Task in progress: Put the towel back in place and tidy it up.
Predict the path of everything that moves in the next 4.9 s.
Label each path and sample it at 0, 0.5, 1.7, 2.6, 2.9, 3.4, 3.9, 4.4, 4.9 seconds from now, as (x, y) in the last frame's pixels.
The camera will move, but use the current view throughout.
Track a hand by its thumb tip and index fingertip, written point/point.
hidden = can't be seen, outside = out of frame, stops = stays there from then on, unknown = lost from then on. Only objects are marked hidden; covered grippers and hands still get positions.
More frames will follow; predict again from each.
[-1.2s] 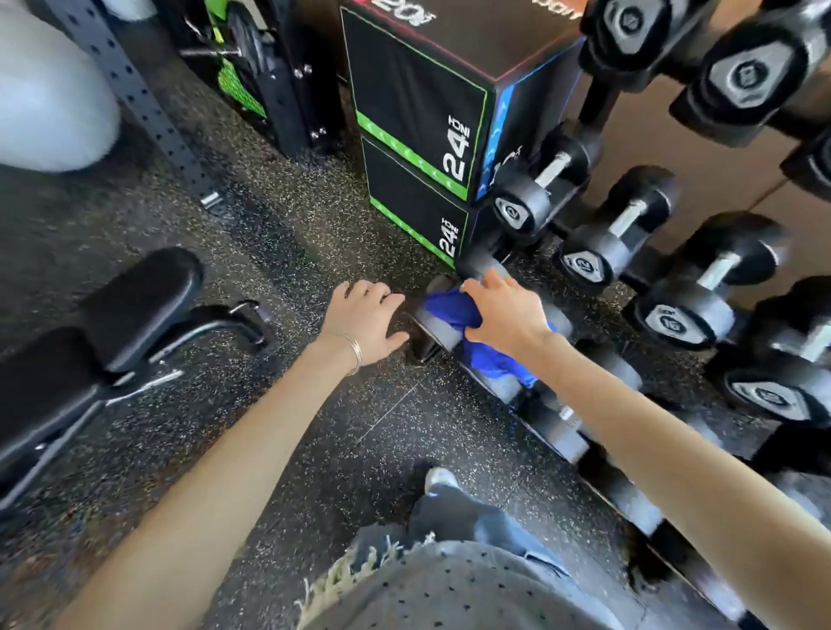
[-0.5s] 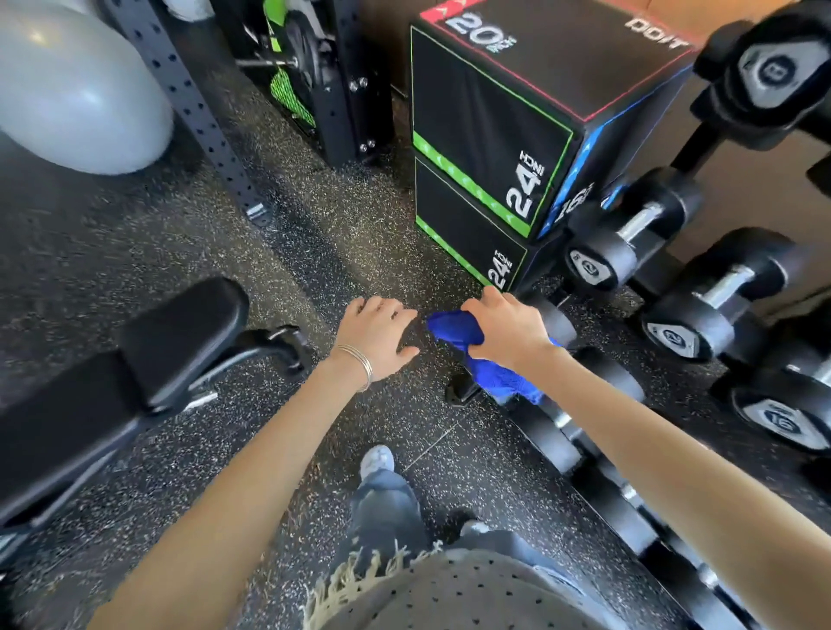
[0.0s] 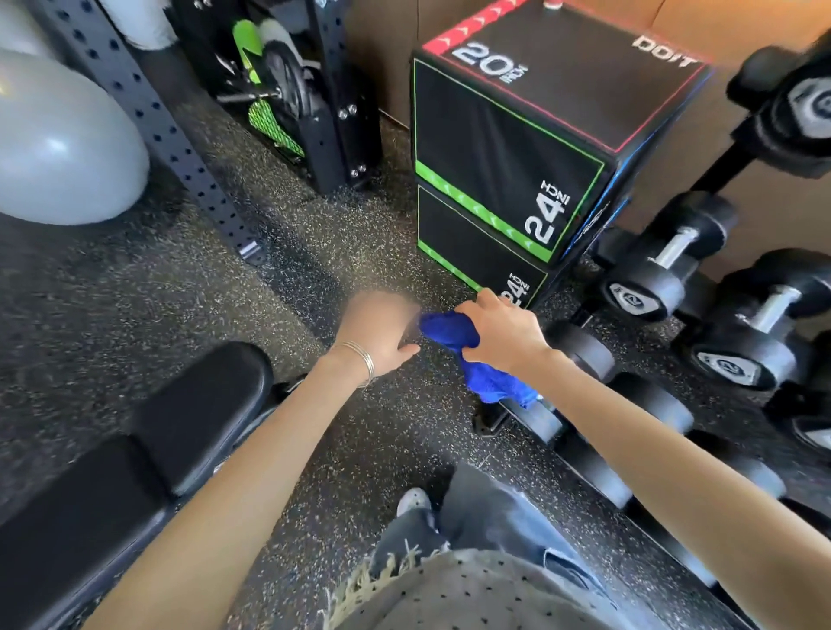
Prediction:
blue towel: (478, 360) (462, 264) (487, 125) (569, 106) (574, 104) (571, 98) (567, 87) (562, 76) outside
left hand: (420, 340)/(417, 297) (413, 248)/(410, 215) (452, 97)/(467, 77) (536, 78)/(547, 65) (552, 75)/(567, 64) (548, 66)/(553, 62) (555, 49)/(562, 52) (552, 41)/(564, 39) outside
right hand: (462, 346)/(459, 310) (450, 253)/(448, 226) (477, 108)/(487, 90) (559, 84)/(574, 78) (596, 80)/(588, 86) (584, 78)/(582, 78) (588, 67)/(594, 68) (578, 63)/(581, 56) (635, 5)/outside

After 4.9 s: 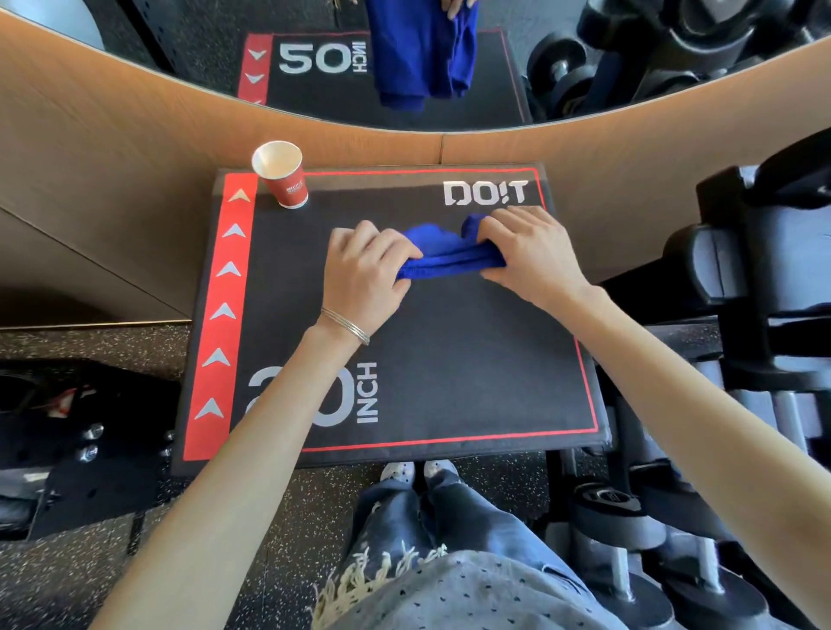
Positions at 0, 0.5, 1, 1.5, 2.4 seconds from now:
blue towel: (448, 253) (451, 320) (447, 321) (460, 302) (486, 207)
left hand: (388, 266)/(406, 258) (398, 349)/(417, 350) (423, 347)/(420, 291) (438, 334)/(442, 284) (473, 236)/(472, 193)
right hand: (493, 264)/(491, 244) (489, 336)/(478, 333) (479, 331)/(481, 293) (462, 334)/(464, 290) (494, 231)/(490, 193)

